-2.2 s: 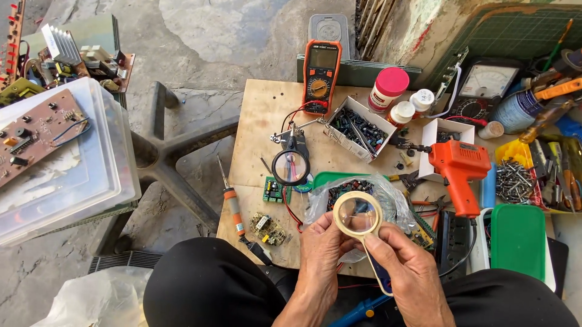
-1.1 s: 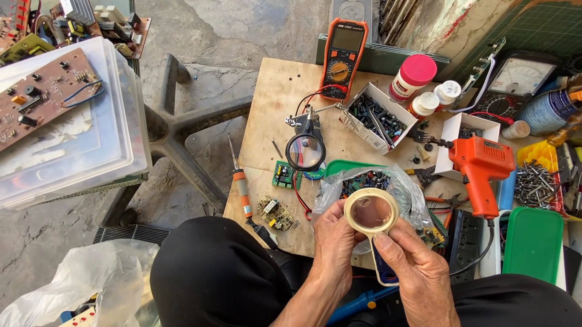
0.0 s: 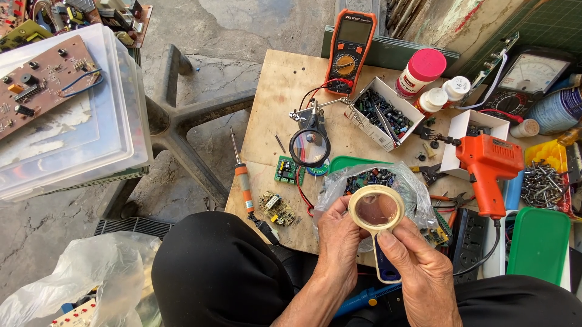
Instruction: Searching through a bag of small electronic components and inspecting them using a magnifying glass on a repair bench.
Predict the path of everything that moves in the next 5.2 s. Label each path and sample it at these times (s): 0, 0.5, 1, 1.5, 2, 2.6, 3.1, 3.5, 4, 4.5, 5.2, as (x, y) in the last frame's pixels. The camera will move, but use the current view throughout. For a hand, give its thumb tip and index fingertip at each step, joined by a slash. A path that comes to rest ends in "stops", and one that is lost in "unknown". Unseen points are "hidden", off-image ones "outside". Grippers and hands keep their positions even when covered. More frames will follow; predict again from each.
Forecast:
cream magnifying glass with blue handle: (378, 224) (380, 225) (379, 225) (379, 226) (436, 182) (482, 170) (470, 189) (452, 190) (456, 188) stops
left hand: (376, 210)/(368, 202) (373, 207)/(368, 200) (374, 206)/(367, 201) (373, 209)/(367, 201) (377, 212)/(378, 219) (380, 208)/(379, 217) (383, 217)/(383, 226) (376, 209)/(376, 216) (347, 203)/(348, 188) (369, 209)/(369, 198) (367, 200)/(365, 198)
right hand: (380, 236)/(371, 212) (380, 238)/(375, 210) (381, 239)/(376, 211) (381, 240)/(377, 211) (442, 199)/(429, 185) (487, 180)/(462, 191) (449, 200)/(450, 221) (436, 206)/(428, 226) (440, 203)/(429, 222) (439, 203)/(431, 220) (438, 203)/(432, 209)

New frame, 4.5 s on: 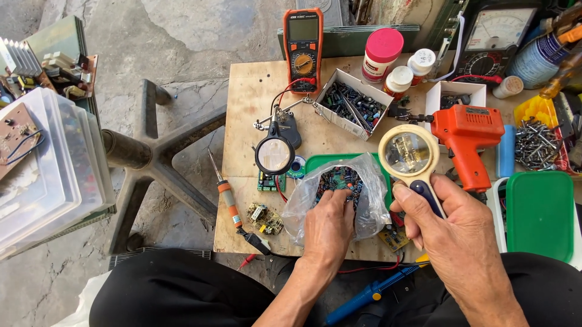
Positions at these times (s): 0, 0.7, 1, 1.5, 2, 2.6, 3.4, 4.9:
cream magnifying glass with blue handle: (414, 169) (414, 170) (416, 169) (406, 177) (390, 184) (394, 182) stops
left hand: (349, 201)/(349, 190) (349, 193)/(347, 190) (350, 193)/(350, 191) (339, 200)/(341, 188) (343, 202)/(342, 193) (350, 205)/(354, 193) (348, 197)/(348, 187) (344, 202)/(320, 177)
right hand: (397, 187)/(394, 206) (398, 187)/(395, 194) (400, 187)/(397, 197) (393, 194)/(392, 203) (382, 199)/(379, 219) (385, 197)/(385, 215) (387, 198)/(387, 220) (389, 198)/(383, 224)

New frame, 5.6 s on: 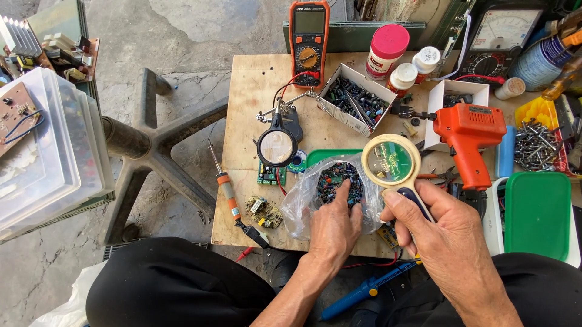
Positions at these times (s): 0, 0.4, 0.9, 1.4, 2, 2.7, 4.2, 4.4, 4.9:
left hand: (358, 205)/(346, 180) (342, 198)/(340, 184) (339, 188)/(339, 170) (340, 189)/(336, 177) (339, 185)/(332, 174) (336, 177)/(337, 173) (332, 185)/(344, 177) (332, 184)/(340, 179) (338, 188)/(345, 182)

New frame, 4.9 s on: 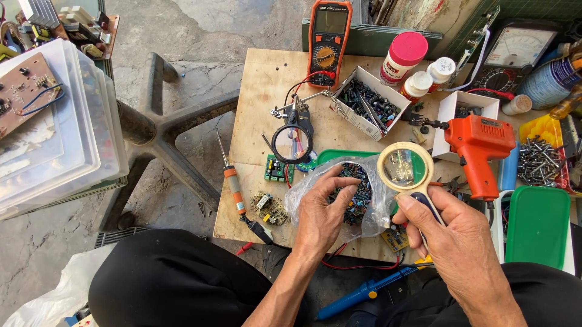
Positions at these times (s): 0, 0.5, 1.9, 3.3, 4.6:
cream magnifying glass with blue handle: (411, 182) (402, 188) (402, 186) (401, 188) (362, 209)
left hand: (352, 188)/(359, 182) (340, 183)/(344, 182) (349, 186)/(352, 186) (349, 190)/(347, 188) (352, 192)/(349, 188)
right hand: (402, 197)/(397, 219) (393, 202)/(389, 226) (392, 200)/(388, 224) (392, 201)/(387, 228) (359, 221)/(340, 210)

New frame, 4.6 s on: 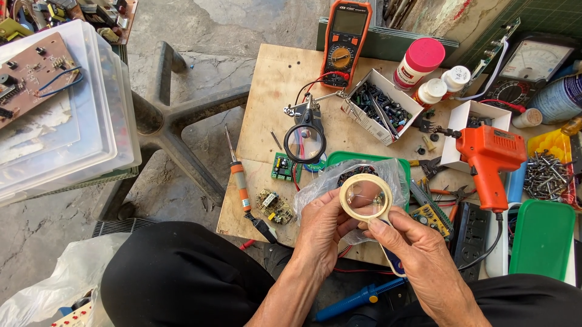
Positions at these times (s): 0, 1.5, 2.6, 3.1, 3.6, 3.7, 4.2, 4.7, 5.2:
cream magnifying glass with blue handle: (374, 212) (398, 194) (395, 193) (385, 174) (391, 160) (391, 163) (411, 165) (409, 156) (420, 126)
clear plastic bag of electronic components: (355, 189) (355, 189) (355, 189) (355, 189) (350, 197) (351, 197) (383, 177) (364, 174) (361, 175)
small resistor-like component: (363, 195) (375, 212) (372, 211) (347, 222) hidden hidden hidden hidden hidden
left hand: (363, 194)/(360, 190) (367, 214)/(373, 214) (364, 213)/(372, 218) (341, 223)/(347, 221) (328, 204)/(292, 189) (318, 192)/(321, 193) (390, 146)/(389, 158) (360, 144)/(349, 112) (354, 192)/(358, 172)
right hand: (371, 224)/(350, 211) (380, 210)/(387, 227) (379, 207)/(388, 230) (368, 189)/(372, 206) (377, 178)/(380, 194) (379, 180)/(381, 195) (399, 179)/(393, 184) (403, 174)/(398, 182) (415, 148)/(414, 161)

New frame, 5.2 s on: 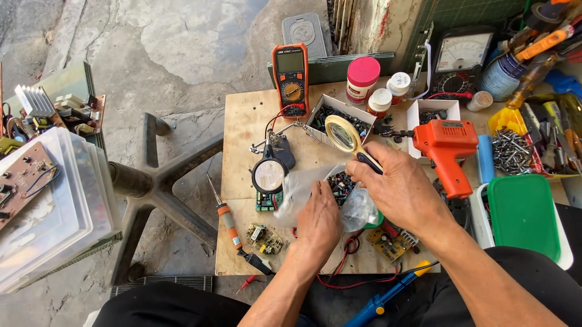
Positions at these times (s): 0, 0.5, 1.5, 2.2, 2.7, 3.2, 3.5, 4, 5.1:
cream magnifying glass with blue handle: (351, 144) (342, 152) (349, 146) (334, 167) (328, 175) (324, 174) (322, 172) stops
clear plastic bag of electronic components: (329, 194) (323, 196) (327, 202) (321, 206) (323, 206) (318, 206) (317, 205) stops
left hand: (327, 211)/(327, 192) (336, 210)/(330, 191) (365, 225)/(359, 221) (336, 228)/(329, 213) (298, 222)/(309, 211) (311, 212)/(315, 204) (299, 210)/(302, 206) (292, 203)/(293, 201) (305, 200)/(299, 188)
right hand: (351, 164)/(356, 175) (341, 173)/(337, 182) (342, 169)/(341, 181) (333, 186)/(331, 187) (338, 198)/(349, 191) (335, 196)/(350, 192) (333, 193)/(348, 189) stops

